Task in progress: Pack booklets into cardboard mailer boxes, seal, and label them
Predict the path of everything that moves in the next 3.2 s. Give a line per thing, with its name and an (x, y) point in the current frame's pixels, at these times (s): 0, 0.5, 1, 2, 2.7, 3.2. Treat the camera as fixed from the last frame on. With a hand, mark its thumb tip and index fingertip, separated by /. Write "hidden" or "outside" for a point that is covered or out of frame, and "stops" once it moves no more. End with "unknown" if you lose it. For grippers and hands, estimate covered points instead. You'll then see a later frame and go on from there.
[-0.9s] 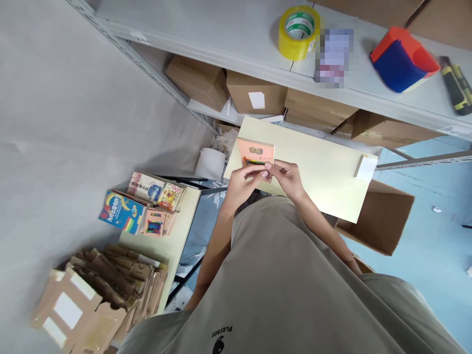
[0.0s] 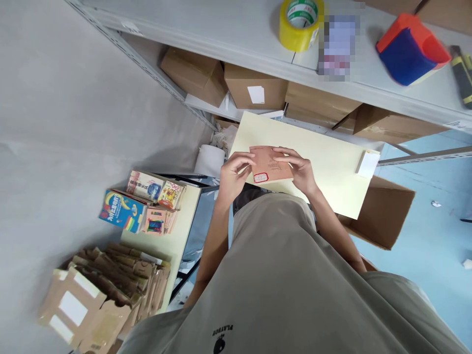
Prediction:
pink booklet: (270, 164) (269, 163) (269, 162) (293, 143) (251, 134) (260, 134)
left hand: (254, 165)/(254, 167) (256, 165)/(247, 163) (258, 167)/(255, 168) (288, 166)/(294, 161) (242, 150)/(242, 142) (214, 165)/(217, 161)

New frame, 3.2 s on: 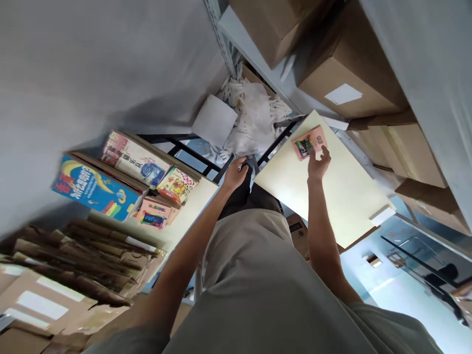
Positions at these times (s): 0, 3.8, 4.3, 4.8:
white foam wrapping sheet: (254, 118) (169, 115) hidden outside
left hand: (247, 166)/(249, 158) (158, 137)/(172, 131) unknown
right hand: (310, 149)/(319, 144) (154, 61)/(162, 72) unknown

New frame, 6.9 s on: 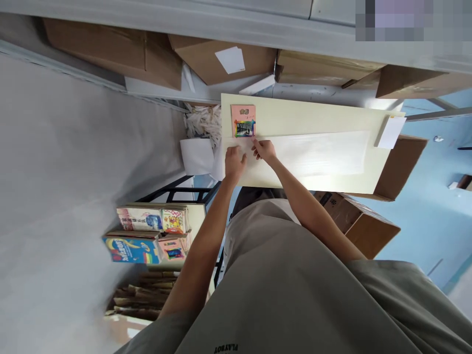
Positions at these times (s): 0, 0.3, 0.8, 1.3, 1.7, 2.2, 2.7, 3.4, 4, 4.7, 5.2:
pink booklet: (243, 121) (243, 120) (244, 95) (330, 159) (331, 155) (329, 151) stops
white foam wrapping sheet: (291, 155) (298, 155) (298, 155) (298, 155) (298, 155) (302, 155) (290, 157) (284, 156) stops
left hand: (245, 154)/(242, 147) (241, 130)/(234, 127) (238, 108)/(232, 111) (320, 157)/(314, 162) (318, 156)/(317, 159) (319, 155)/(318, 157) (320, 157)/(318, 159) (324, 153)/(318, 159) (335, 164)/(327, 160) (334, 167)/(332, 162) (327, 166)/(323, 170)
right hand: (249, 136)/(253, 152) (252, 135)/(253, 149) (255, 128)/(250, 146) (338, 150)/(326, 153) (340, 152)/(336, 151) (355, 158)/(349, 161) (330, 162)/(324, 161) (332, 160)/(329, 157) (331, 141)/(337, 144) (340, 151)/(329, 148) (331, 144)/(329, 139)

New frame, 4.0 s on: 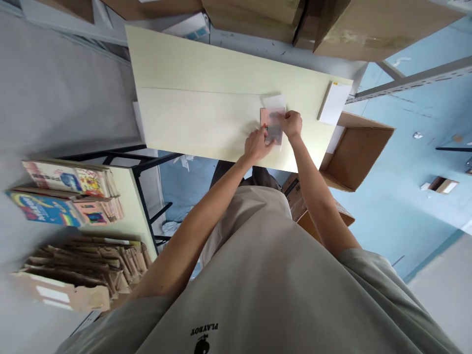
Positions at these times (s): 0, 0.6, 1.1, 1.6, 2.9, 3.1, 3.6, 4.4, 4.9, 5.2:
pink booklet: (270, 125) (268, 123) (269, 124) (254, 126) (250, 124) (247, 123) (252, 125) stops
yellow and black utility knife: hidden hidden hidden hidden outside outside hidden (320, 104) (267, 138) (249, 127)
left hand: (274, 139)/(269, 136) (275, 144)/(274, 139) (264, 141)/(264, 146) (246, 141)/(252, 141) (230, 136)/(221, 116) (225, 129)/(226, 116) outside (232, 129)/(230, 113) (242, 132)/(241, 115) (242, 133)/(241, 113)
right hand: (277, 114)/(282, 118) (275, 122)/(266, 119) (268, 114)/(271, 110) unknown

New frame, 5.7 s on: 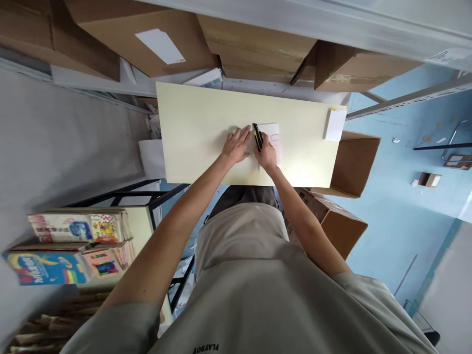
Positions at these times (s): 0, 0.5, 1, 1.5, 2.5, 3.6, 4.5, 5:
pink booklet: (271, 147) (271, 147) (271, 147) (271, 147) (271, 147) (276, 155) (274, 151) (267, 148)
white foam wrapping sheet: (221, 151) (221, 151) (221, 151) (221, 151) (221, 151) (273, 151) (268, 146) (263, 143)
yellow and black utility knife: (258, 138) (257, 139) (256, 145) (257, 155) (260, 172) (324, 151) outside outside
left hand: (253, 155)/(254, 132) (253, 156)/(255, 130) (255, 156)/(255, 131) (256, 157)/(255, 130) (260, 157)/(255, 127) (287, 145)/(288, 148) (279, 152)/(281, 141) (271, 157)/(263, 151)
right hand: (258, 147)/(260, 132) (258, 150)/(259, 132) (259, 155)/(259, 138) (259, 164)/(260, 146) (263, 182)/(261, 165) (312, 160)/(319, 151) (423, 31)/(405, 27) (278, 151)/(276, 146)

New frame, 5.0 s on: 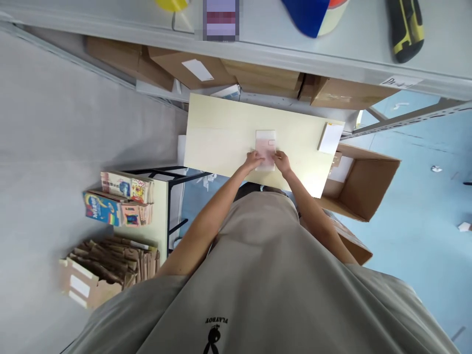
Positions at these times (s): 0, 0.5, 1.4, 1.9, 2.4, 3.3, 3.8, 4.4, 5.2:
pink booklet: (265, 152) (278, 157) (223, 142) (168, 139) (164, 135) (165, 144) (171, 140) (169, 141) (197, 122)
white foam wrapping sheet: (265, 148) (278, 153) (228, 137) (180, 133) (175, 131) (177, 141) (175, 134) (178, 137) (202, 119)
left hand: (266, 160)/(261, 154) (273, 167)/(274, 160) (215, 136)/(216, 141) (163, 133)/(167, 139) (166, 134)/(166, 136) (153, 138)/(166, 128) (193, 159)/(184, 143) (165, 146)/(168, 144) (193, 133)/(197, 123)
right hand: (273, 156)/(275, 151) (276, 159)/(278, 159) (219, 145)/(227, 143) (163, 141)/(180, 140) (153, 139)/(177, 130) (163, 138)/(181, 142) (160, 140)/(178, 146) (177, 147)/(189, 145) (204, 135)/(209, 129)

